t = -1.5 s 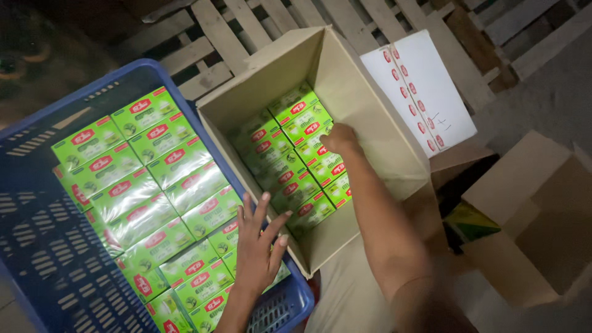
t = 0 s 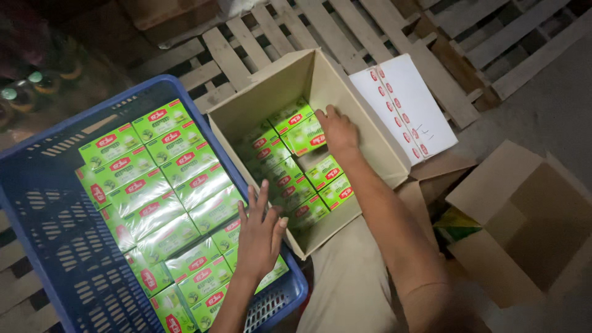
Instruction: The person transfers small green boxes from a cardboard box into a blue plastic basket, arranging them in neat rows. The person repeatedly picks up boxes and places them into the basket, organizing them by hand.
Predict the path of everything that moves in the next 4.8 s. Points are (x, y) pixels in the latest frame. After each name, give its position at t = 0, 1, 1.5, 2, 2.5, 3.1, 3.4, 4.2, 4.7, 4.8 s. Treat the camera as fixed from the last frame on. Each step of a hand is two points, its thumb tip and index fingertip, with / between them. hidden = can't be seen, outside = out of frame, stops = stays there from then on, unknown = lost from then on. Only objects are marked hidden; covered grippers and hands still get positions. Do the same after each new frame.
small green tea box: (306, 137) (228, 252) (224, 273) (235, 231) (234, 229) (232, 230) (230, 231) (227, 235) stops
small green tea box: (294, 118) (294, 118) (294, 118) (294, 118) (294, 118) (294, 118) (294, 118) (294, 118) (301, 134) (300, 133)
left hand: (283, 220)/(284, 215) (204, 310)/(155, 268) (224, 301)/(204, 269) (237, 254)/(216, 229) (222, 249)/(215, 230) (250, 244)/(224, 221) (256, 246)/(223, 220) (286, 217)/(277, 191) (284, 221)/(279, 197) (285, 221)/(278, 196)
right hand: (334, 129)/(322, 115) (262, 268)/(237, 229) (251, 285)/(222, 258) (264, 239)/(247, 219) (264, 237)/(249, 219) (267, 232)/(253, 217) (268, 233)/(255, 219) (311, 137)/(315, 137) (306, 128)/(302, 141) (308, 124)/(303, 141)

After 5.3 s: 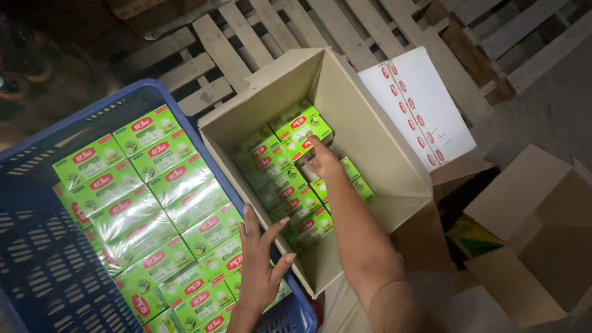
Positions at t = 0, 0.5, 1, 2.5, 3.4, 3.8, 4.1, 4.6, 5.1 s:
small green tea box: (307, 138) (305, 135) (305, 138) (170, 310) (179, 290) stops
left hand: (294, 253)/(286, 222) (293, 253)/(286, 224) (275, 284)/(255, 247) (175, 326)/(163, 294) (186, 290)/(175, 259) (183, 294)/(175, 256) (219, 298)/(183, 254) (262, 265)/(251, 238) (288, 261)/(286, 231)
right hand: (307, 133)/(311, 139) (302, 142)/(320, 139) (327, 142)/(339, 139) (226, 281)/(235, 247) (236, 272)/(200, 236) (241, 266)/(202, 233) (238, 279)/(206, 242) (332, 202)/(327, 186) (313, 146)/(305, 118)

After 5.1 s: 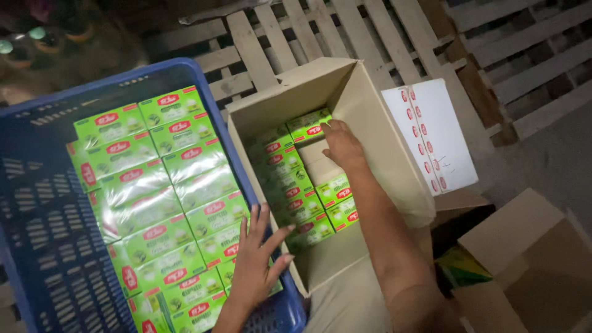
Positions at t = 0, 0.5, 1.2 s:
small green tea box: (310, 126) (307, 129) (322, 147)
right hand: (324, 153)/(322, 125) (319, 127)/(317, 127) (340, 149)/(328, 131)

